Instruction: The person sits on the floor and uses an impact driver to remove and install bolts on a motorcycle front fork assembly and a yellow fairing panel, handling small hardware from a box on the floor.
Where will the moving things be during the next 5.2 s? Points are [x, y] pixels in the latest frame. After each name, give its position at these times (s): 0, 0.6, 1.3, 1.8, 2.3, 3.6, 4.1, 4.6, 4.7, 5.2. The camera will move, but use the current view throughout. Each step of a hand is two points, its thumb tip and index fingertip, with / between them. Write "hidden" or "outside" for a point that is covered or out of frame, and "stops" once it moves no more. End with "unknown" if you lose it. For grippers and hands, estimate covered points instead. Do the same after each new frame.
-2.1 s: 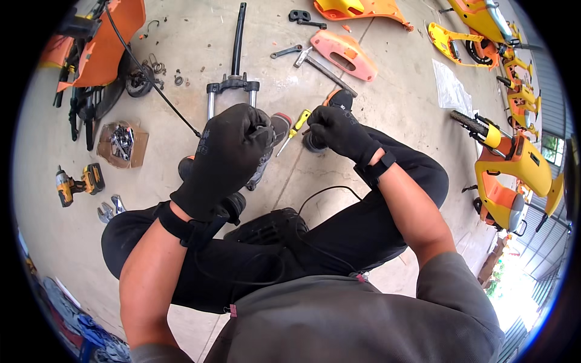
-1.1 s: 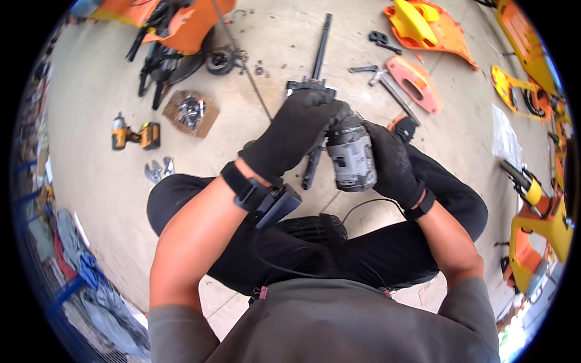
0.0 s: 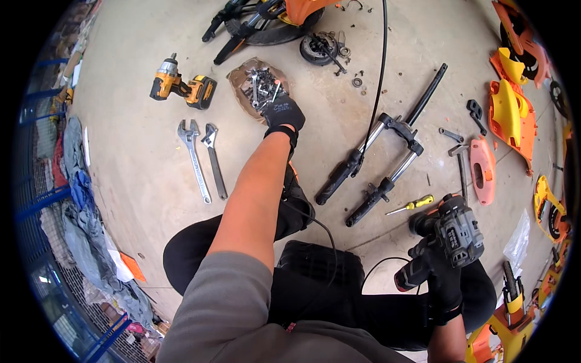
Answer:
cardboard box of hardware: [259, 88] [306, 121] [312, 128] stops
left hand: [288, 97]/[279, 83] [330, 139]/[328, 131] [323, 152]/[317, 154] [301, 131]/[296, 130] [322, 143]/[318, 138] [302, 121]/[308, 117] [310, 141]/[308, 138] [305, 147]/[302, 146] [310, 147]/[308, 145] [315, 132]/[310, 133]
right hand: [427, 252]/[428, 235] [417, 253]/[418, 242] [417, 255]/[420, 237] [418, 253]/[420, 231] stops

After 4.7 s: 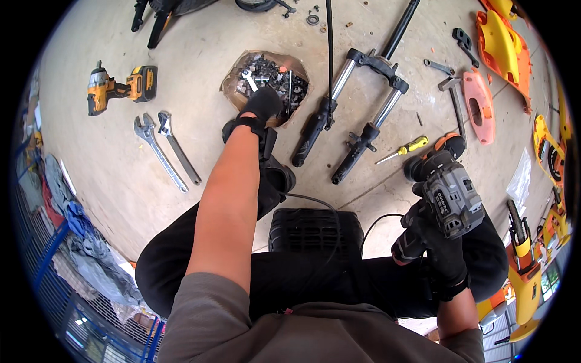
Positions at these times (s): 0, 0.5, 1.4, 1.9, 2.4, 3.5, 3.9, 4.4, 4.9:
gray cordless impact driver: [447, 205] [447, 203] [443, 207] [441, 222] [437, 231] [446, 234] [464, 260] [468, 262] [475, 256]
screwdriver bit: hidden hidden hidden hidden hidden [378, 186] [425, 243] [426, 246] [426, 248]
left hand: [274, 104]/[272, 102] [274, 87]/[269, 89] [279, 92]/[268, 75] [275, 96]/[276, 93] [285, 91]/[283, 88] [380, 166]/[373, 167] [437, 226]/[425, 227] [422, 238]/[416, 230] [394, 219]/[391, 208]
right hand: [418, 223]/[420, 191] [417, 220]/[419, 192] [413, 226]/[417, 208] [409, 247]/[414, 224] [407, 253]/[414, 235] [417, 262]/[421, 223] [432, 280]/[434, 235] [436, 285]/[436, 244] [446, 278]/[452, 233]

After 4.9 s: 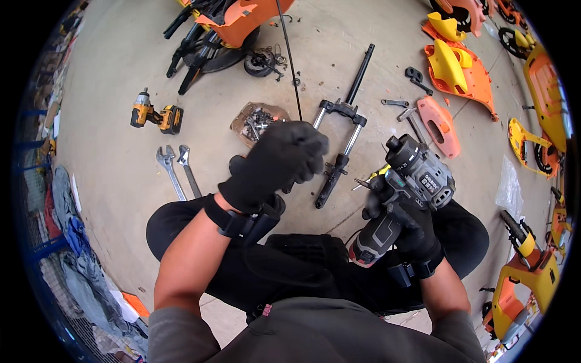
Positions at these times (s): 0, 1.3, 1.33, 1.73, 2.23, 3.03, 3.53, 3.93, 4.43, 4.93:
left hand: [319, 147]/[323, 152] [310, 139]/[323, 137] [310, 140]/[324, 137] [311, 141]/[324, 138] [314, 143]/[325, 139] [319, 147]/[330, 145] [322, 154]/[331, 149] [322, 155]/[331, 149] [317, 204]/[314, 206] [336, 183]/[339, 166]

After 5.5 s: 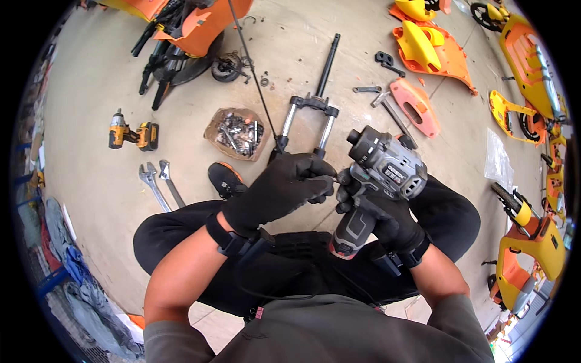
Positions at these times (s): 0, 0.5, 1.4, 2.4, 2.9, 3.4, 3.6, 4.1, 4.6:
gray cordless impact driver: [382, 175] [382, 177] [375, 183] [375, 191] [381, 197] [378, 192] [376, 193] stops
screwdriver bit: [334, 179] [334, 179] [323, 148] [324, 160] [326, 169] [318, 157] [319, 167] [318, 170] [316, 170]
left hand: [327, 182]/[332, 177] [331, 184]/[335, 177] [307, 141]/[316, 141] [308, 161]/[318, 156] [313, 168]/[325, 164] [316, 173]/[326, 151] [321, 188]/[336, 156] [325, 184]/[331, 163] [324, 183]/[332, 161]
right hand: [364, 196]/[349, 174] [364, 197]/[348, 176] [359, 210]/[342, 177] [359, 225]/[344, 183] [357, 221]/[350, 187] [364, 226]/[345, 188] [361, 230]/[343, 195] stops

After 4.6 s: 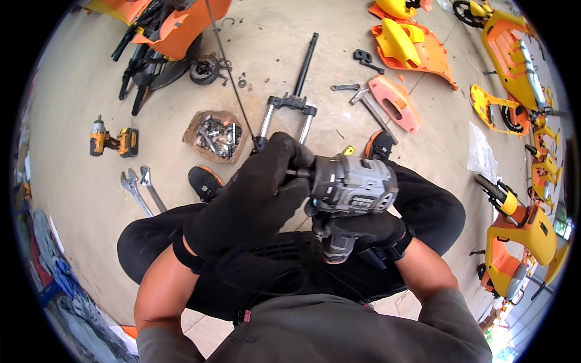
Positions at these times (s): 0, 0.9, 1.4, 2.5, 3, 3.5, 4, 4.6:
gray cordless impact driver: [351, 192] [337, 186] [327, 190] [323, 182] [323, 165] [356, 107] [312, 107] [415, 37]
screwdriver bit: [292, 172] [281, 162] [269, 168] hidden hidden hidden hidden hidden
left hand: [300, 184]/[307, 162] [268, 159]/[272, 156] [280, 180]/[290, 166] [272, 153]/[276, 158] [281, 142]/[280, 129] [341, 187]/[342, 153] [310, 151]/[300, 143] [431, 67]/[403, 46]
right hand: [339, 227]/[317, 197] [327, 224]/[310, 199] [318, 225]/[304, 204] [314, 219]/[299, 189] [308, 203]/[298, 172] [333, 148]/[331, 124] [355, 125]/[356, 115] [486, 183]/[482, 182]

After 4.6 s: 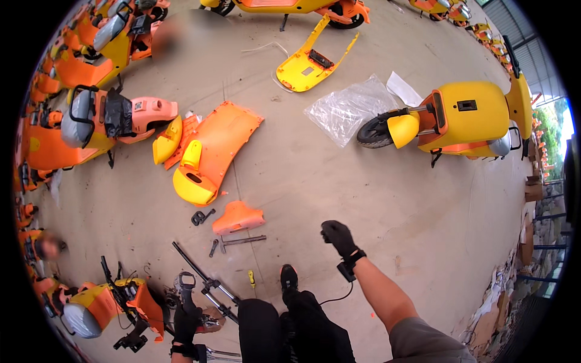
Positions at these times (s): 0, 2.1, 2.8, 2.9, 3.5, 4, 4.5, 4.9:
gray cordless impact driver: [185, 288] [282, 199] [282, 215] [282, 229] [229, 208] [248, 81] [284, 63] [278, 56]
yellow fairing panel with two prongs: [307, 67] [301, 61] [255, 81] [237, 89] [233, 98] [273, 82] [259, 78] [270, 78]
left hand: [200, 311]/[191, 309] [305, 196]/[286, 200] [306, 216]/[288, 216] [306, 233]/[292, 237] [248, 205]/[244, 217] [258, 100]/[245, 100] [288, 89]/[273, 80] [288, 77]/[273, 75]
right hand: [325, 226]/[322, 227] [318, 89]/[318, 88] [294, 99]/[293, 100] [279, 111]/[275, 108] [278, 83]/[283, 87] [298, 62]/[303, 61] [281, 53]/[287, 50] [290, 51]/[295, 50]

